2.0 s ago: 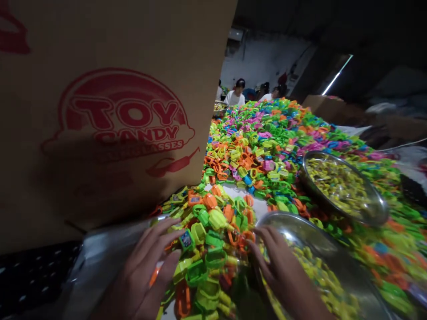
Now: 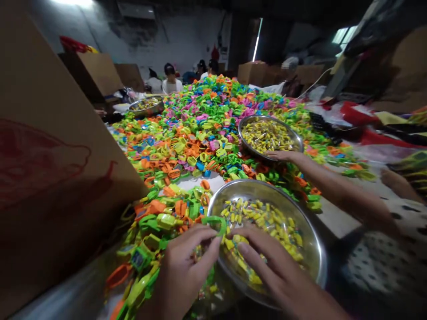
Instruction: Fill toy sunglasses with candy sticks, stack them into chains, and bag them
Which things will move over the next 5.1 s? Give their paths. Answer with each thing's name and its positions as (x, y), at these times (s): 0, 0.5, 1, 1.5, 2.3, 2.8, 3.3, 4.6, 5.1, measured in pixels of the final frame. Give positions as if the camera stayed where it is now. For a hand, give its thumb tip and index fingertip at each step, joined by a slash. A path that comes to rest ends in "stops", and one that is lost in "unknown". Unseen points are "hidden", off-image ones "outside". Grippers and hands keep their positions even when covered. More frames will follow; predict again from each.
green plastic toy sunglasses: (215, 224) (203, 254) (205, 257) hidden hidden hidden hidden hidden hidden
blue plastic toy sunglasses: (207, 174) (207, 174) (207, 174) (207, 174) (208, 171) (206, 171) (196, 219) (188, 264) (163, 243)
yellow-capped candy stick: (238, 241) (223, 271) (227, 266) hidden hidden hidden hidden hidden hidden
yellow-capped candy stick: hidden hidden hidden hidden hidden hidden (218, 242) (202, 266) hidden
left hand: (217, 238)/(224, 246) (206, 275)/(212, 288) (206, 278)/(213, 288) (169, 217)/(172, 215) (209, 172)/(205, 176) (207, 173)/(204, 178) (192, 231)/(193, 233) (190, 273)/(196, 269) (168, 250)/(171, 258)
right hand: (239, 248)/(223, 237) (214, 282)/(203, 268) (217, 273)/(210, 262) (241, 243)/(232, 239) unknown

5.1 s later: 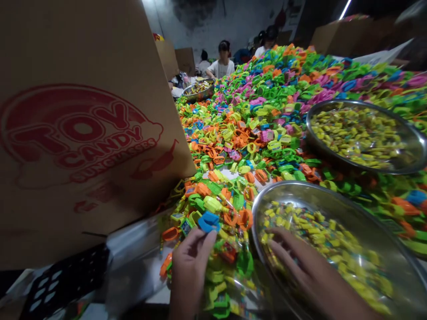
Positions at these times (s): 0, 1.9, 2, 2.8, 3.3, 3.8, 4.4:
blue plastic toy sunglasses: (209, 223) (204, 214) stops
orange plastic toy sunglasses: hidden (274, 158) (278, 164) (239, 319) outside (234, 313) (237, 314)
yellow-capped candy stick: hidden hidden (303, 231) (277, 308) (267, 310) (259, 310) (264, 308)
left hand: (217, 233)/(216, 240) (280, 165)/(267, 166) (286, 172)/(272, 177) outside outside outside outside

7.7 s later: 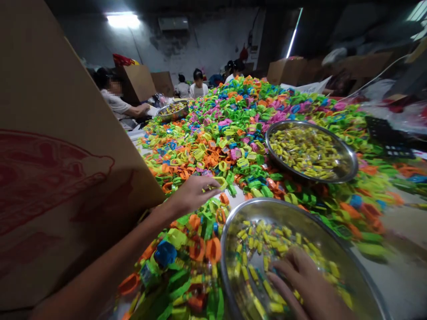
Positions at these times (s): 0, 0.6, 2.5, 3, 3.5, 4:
yellow plastic toy sunglasses: (218, 184) (193, 313) hidden hidden hidden hidden
blue plastic toy sunglasses: hidden hidden (221, 185) (227, 190) (223, 217) (213, 280)
left hand: (221, 192)/(221, 194) outside (216, 182)/(220, 187) (231, 195)/(226, 194) (228, 238)/(226, 232) outside/(211, 300)
right hand: (277, 277)/(268, 277) outside/(213, 319) unknown

